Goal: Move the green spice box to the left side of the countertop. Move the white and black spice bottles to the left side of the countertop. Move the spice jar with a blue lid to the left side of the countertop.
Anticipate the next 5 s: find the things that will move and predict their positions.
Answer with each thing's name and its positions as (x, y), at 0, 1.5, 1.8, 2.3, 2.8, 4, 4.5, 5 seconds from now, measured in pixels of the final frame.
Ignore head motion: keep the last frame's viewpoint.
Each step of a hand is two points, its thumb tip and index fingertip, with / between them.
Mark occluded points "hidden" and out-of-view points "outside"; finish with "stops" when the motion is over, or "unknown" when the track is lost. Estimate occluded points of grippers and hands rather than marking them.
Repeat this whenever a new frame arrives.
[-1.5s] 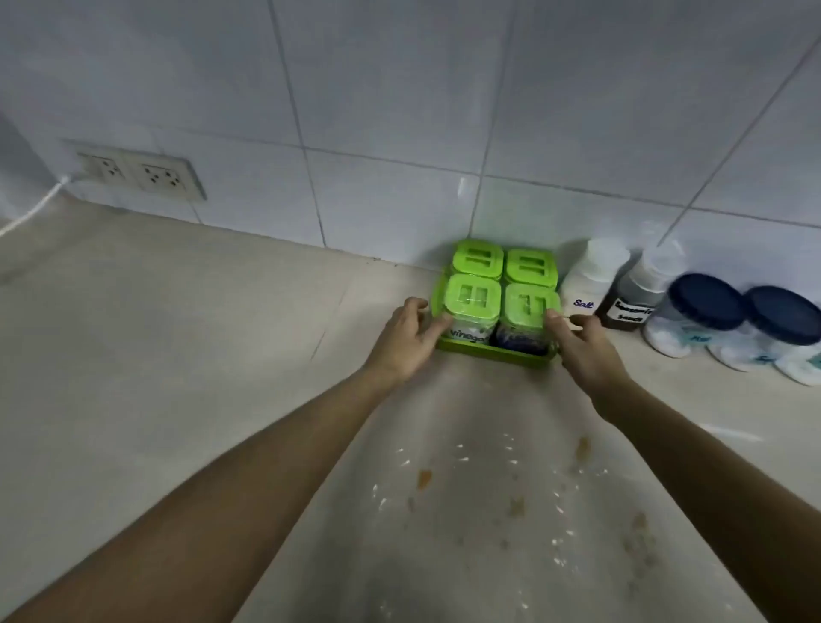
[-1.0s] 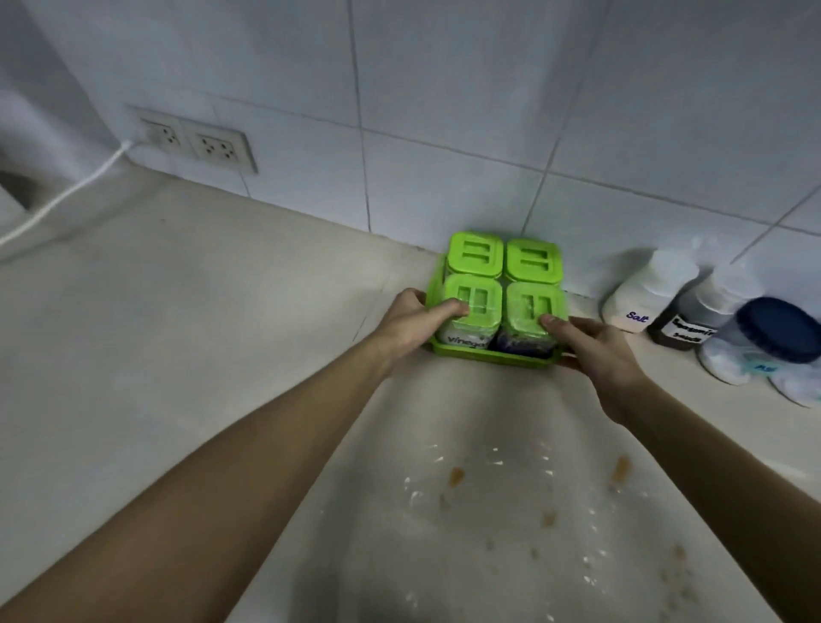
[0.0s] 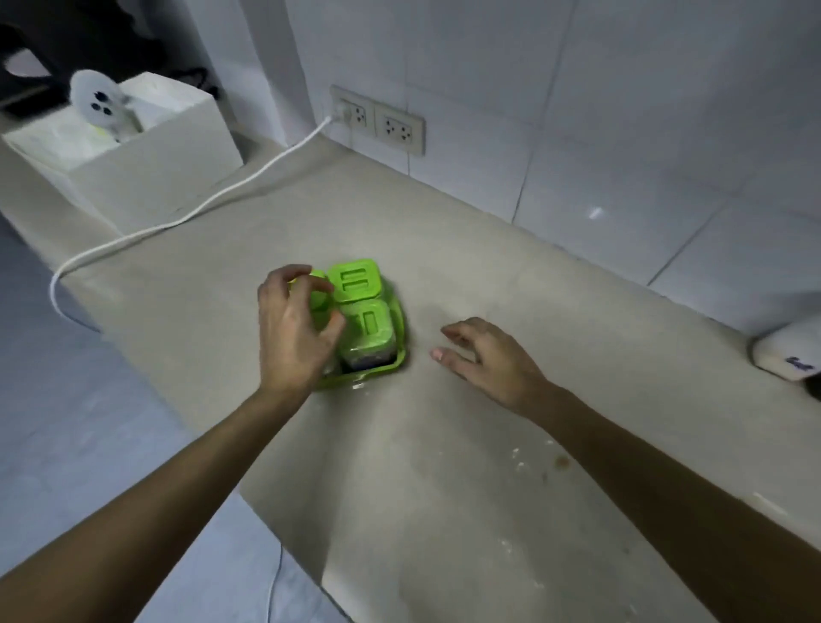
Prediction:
white salt bottle: (789, 351) (517, 270) (425, 277) (416, 270) (410, 258) stops
black spice bottle: (813, 384) (643, 278) (489, 259) (450, 265) (457, 258) stops
spice jar with blue lid: outside outside outside outside outside outside (457, 313) (431, 320)
spice jar with blue lid: outside outside outside outside outside outside (535, 314) (497, 309)
left hand: (349, 315)/(339, 290) (543, 255)/(537, 213) (435, 261)/(428, 225) (424, 255)/(412, 222) (569, 263)/(565, 245) outside (483, 341)/(460, 285) (454, 345)/(427, 304)
right hand: (447, 349)/(453, 336) (631, 267)/(635, 228) (480, 251)/(480, 217) (441, 254)/(443, 218) (653, 338)/(667, 304) outside (523, 341)/(547, 281) (493, 331)/(512, 284)

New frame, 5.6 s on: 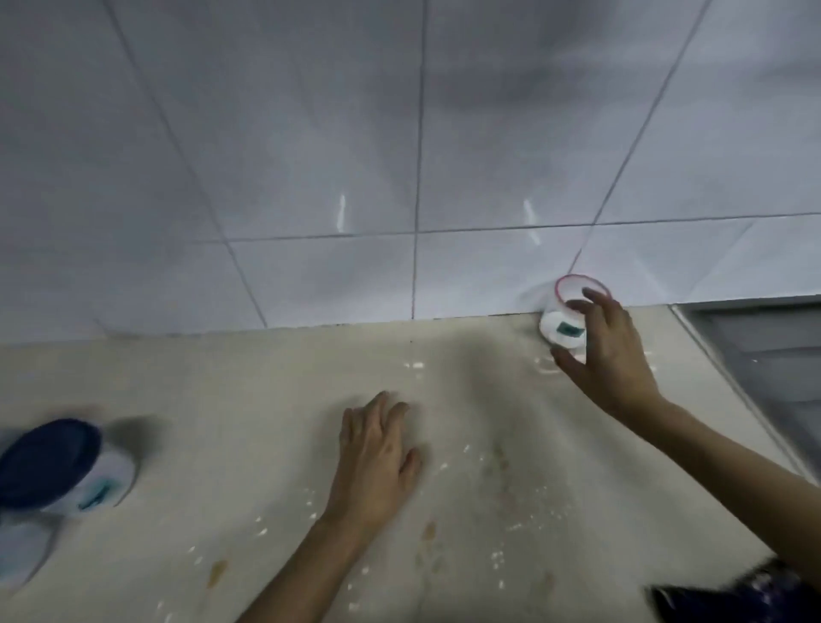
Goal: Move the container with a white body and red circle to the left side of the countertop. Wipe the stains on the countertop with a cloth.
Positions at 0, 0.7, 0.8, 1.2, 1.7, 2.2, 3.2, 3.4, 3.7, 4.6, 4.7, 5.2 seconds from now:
white container with red-rimmed lid: (572, 311) (552, 321) (530, 331) (218, 483) outside outside stops
dark blue cloth: (738, 600) (738, 600) (738, 600) (738, 600) (738, 600) (738, 600) outside outside outside outside outside outside
left hand: (421, 442)/(411, 410) (475, 388)/(466, 382) (429, 414)/(424, 411) outside outside outside outside outside outside outside stops
right hand: (555, 356)/(579, 312) (539, 341)/(570, 298) (491, 366)/(517, 314) (169, 558)/(195, 458) outside outside outside outside outside outside outside outside

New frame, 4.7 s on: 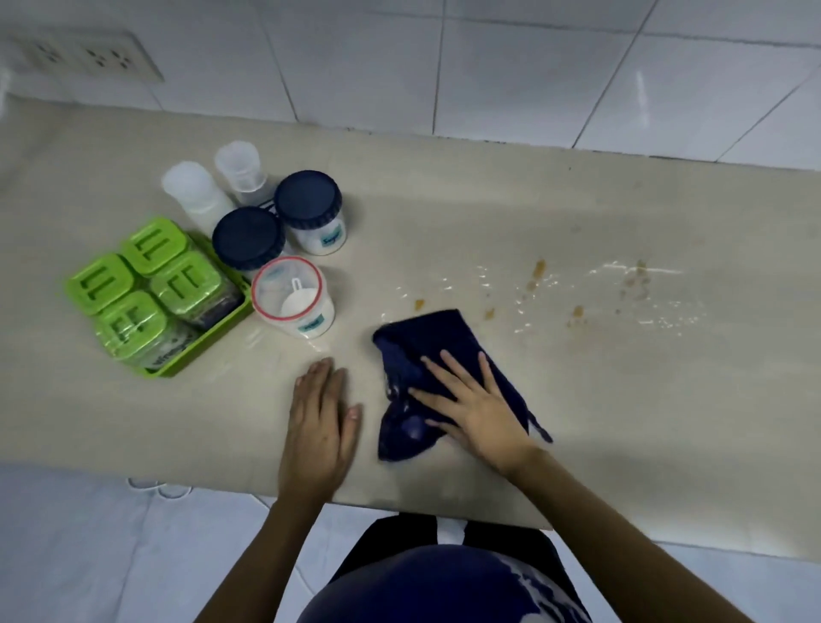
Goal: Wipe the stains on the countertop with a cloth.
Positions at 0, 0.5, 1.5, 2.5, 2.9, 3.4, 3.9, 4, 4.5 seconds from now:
dark blue cloth: (443, 382) (487, 369) (483, 306) (645, 378) (563, 332) (541, 329) (545, 279) (530, 288) (585, 311)
left hand: (356, 405)/(341, 372) (357, 405)/(342, 369) (359, 405)/(343, 371) (484, 394)/(460, 354) (487, 394)/(458, 350) stops
right hand: (433, 417)/(416, 383) (441, 415)/(440, 369) (476, 334)/(475, 302) (601, 401)/(601, 362) (566, 352)/(562, 316) (536, 362)/(524, 325) (536, 301)/(531, 272) (533, 310)/(522, 282) (574, 340)/(572, 310)

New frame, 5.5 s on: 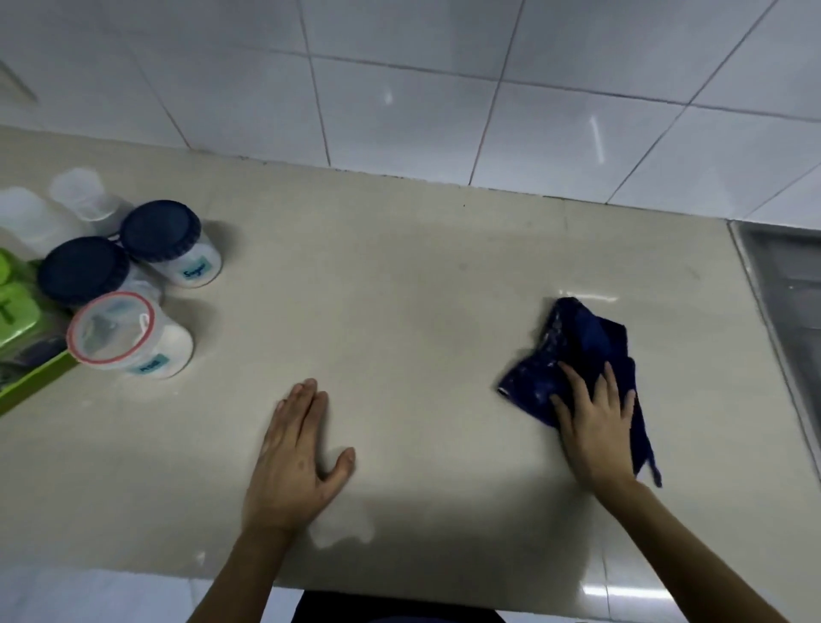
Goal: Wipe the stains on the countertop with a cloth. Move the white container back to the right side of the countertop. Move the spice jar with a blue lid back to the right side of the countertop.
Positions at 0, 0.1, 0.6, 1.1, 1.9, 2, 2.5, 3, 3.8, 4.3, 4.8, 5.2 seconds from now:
white container with red-rimmed lid: (130, 335) (130, 335) (130, 335) (130, 335) (130, 335) (130, 335) (130, 335) (130, 335) (371, 302) (582, 222) (554, 196) (561, 191)
dark blue cloth: (577, 375) (546, 360) (526, 410) (471, 446) (546, 468) (574, 470) (645, 497) (621, 452) stops
left hand: (348, 449)/(321, 395) (349, 449)/(322, 395) (348, 449)/(321, 394) (350, 449)/(320, 395) (350, 452)/(320, 401) (351, 454)/(320, 402) (328, 454)/(310, 413) (148, 462)/(144, 439) (280, 394)/(273, 365) (418, 364)/(407, 339) (425, 364)/(410, 336) (409, 368)/(395, 344)
right hand: (549, 388)/(563, 359) (510, 370)/(530, 339) (518, 443)/(506, 407) (482, 489)/(468, 460) (550, 514)/(546, 481) (580, 520)/(578, 486) (578, 516)/(581, 479) (191, 427)/(204, 354) (331, 325)/(363, 280) (569, 227)/(604, 195) (543, 198)/(575, 166) (511, 215)/(526, 177)

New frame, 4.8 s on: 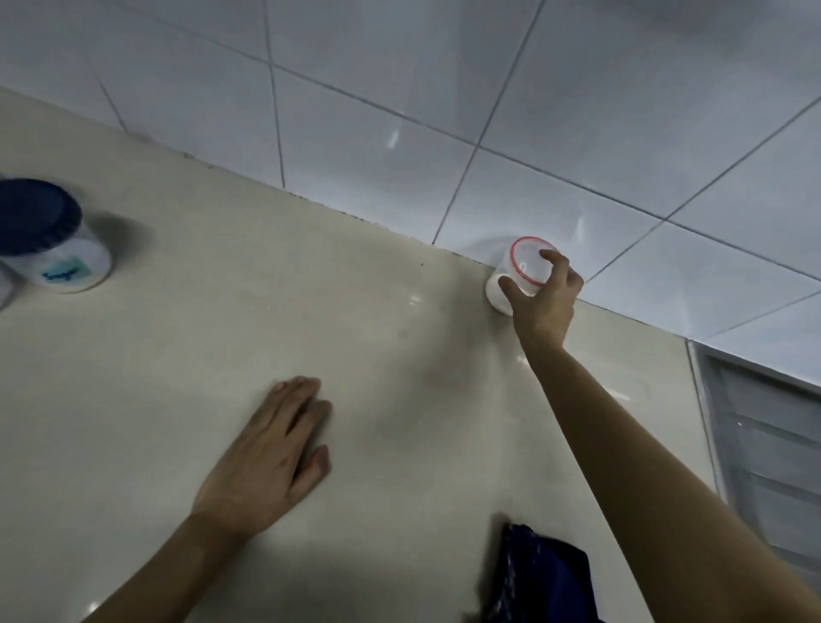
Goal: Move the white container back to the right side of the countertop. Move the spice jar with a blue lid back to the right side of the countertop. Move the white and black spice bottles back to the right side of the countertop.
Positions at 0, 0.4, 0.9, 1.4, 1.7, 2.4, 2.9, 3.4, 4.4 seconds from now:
white salt bottle: outside outside outside outside outside outside outside outside (47, 204)
black spice bottle: outside outside outside outside outside outside outside outside (165, 195)
spice jar with blue lid: outside outside outside outside (75, 274) (408, 231) (412, 229) stops
spice jar with blue lid: (51, 234) (51, 234) (51, 234) (47, 233) (268, 253) (457, 250) (463, 254) (486, 264) (486, 264)
left hand: (326, 448)/(320, 406) (303, 451)/(298, 414) outside outside (57, 299)/(41, 234) (424, 253)/(404, 197) (422, 259)/(400, 186) (77, 227)/(79, 190) (16, 170)/(34, 126)
right hand: (504, 279)/(543, 253) (464, 292)/(487, 255) (86, 273)/(92, 231) outside/(18, 171) (210, 282)/(254, 211) (440, 254)/(482, 222) (450, 257)/(488, 224) (304, 241)/(329, 219) (126, 169)/(145, 125)

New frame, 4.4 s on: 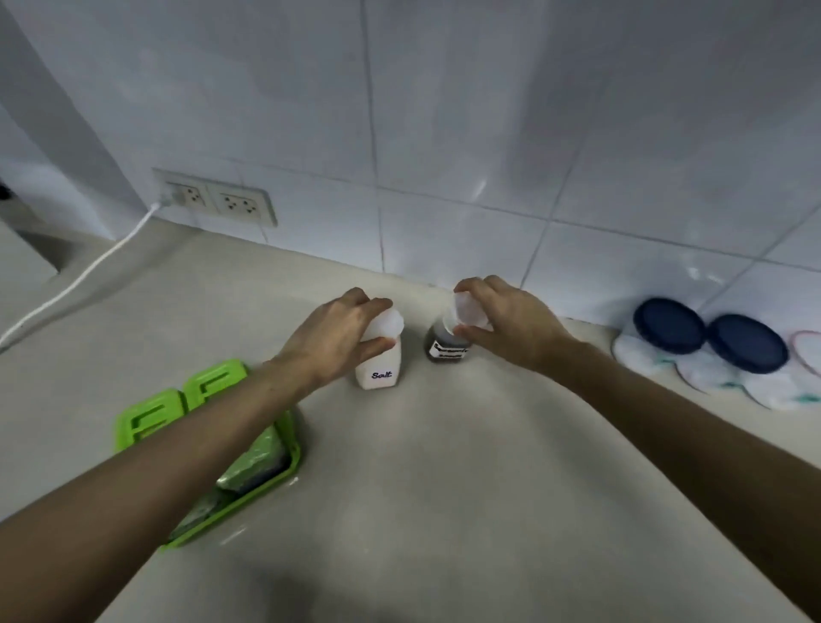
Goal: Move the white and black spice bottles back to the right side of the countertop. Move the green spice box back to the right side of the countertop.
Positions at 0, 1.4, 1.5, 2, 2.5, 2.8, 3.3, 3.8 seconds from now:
green spice box tray: (212, 452) (212, 452) (212, 452) (212, 452) (236, 434) (320, 388) (468, 339) (476, 327)
white salt bottle: (380, 349) (556, 304) stops
black spice bottle: (454, 330) (594, 314) (595, 314) (602, 315) stops
left hand: (398, 336)/(395, 298) (558, 308)/(575, 266) (540, 321)/(557, 279) (291, 567)/(287, 518) (158, 513)/(146, 510) (266, 431)/(258, 420) (432, 346)/(424, 343) (445, 322)/(416, 323)
right hand: (467, 324)/(470, 286) (611, 319)/(629, 269) (608, 329)/(635, 278) (338, 450)/(354, 415) (249, 453)/(292, 424) (361, 405)/(395, 384) (506, 360)/(530, 371) (511, 340)/(532, 361)

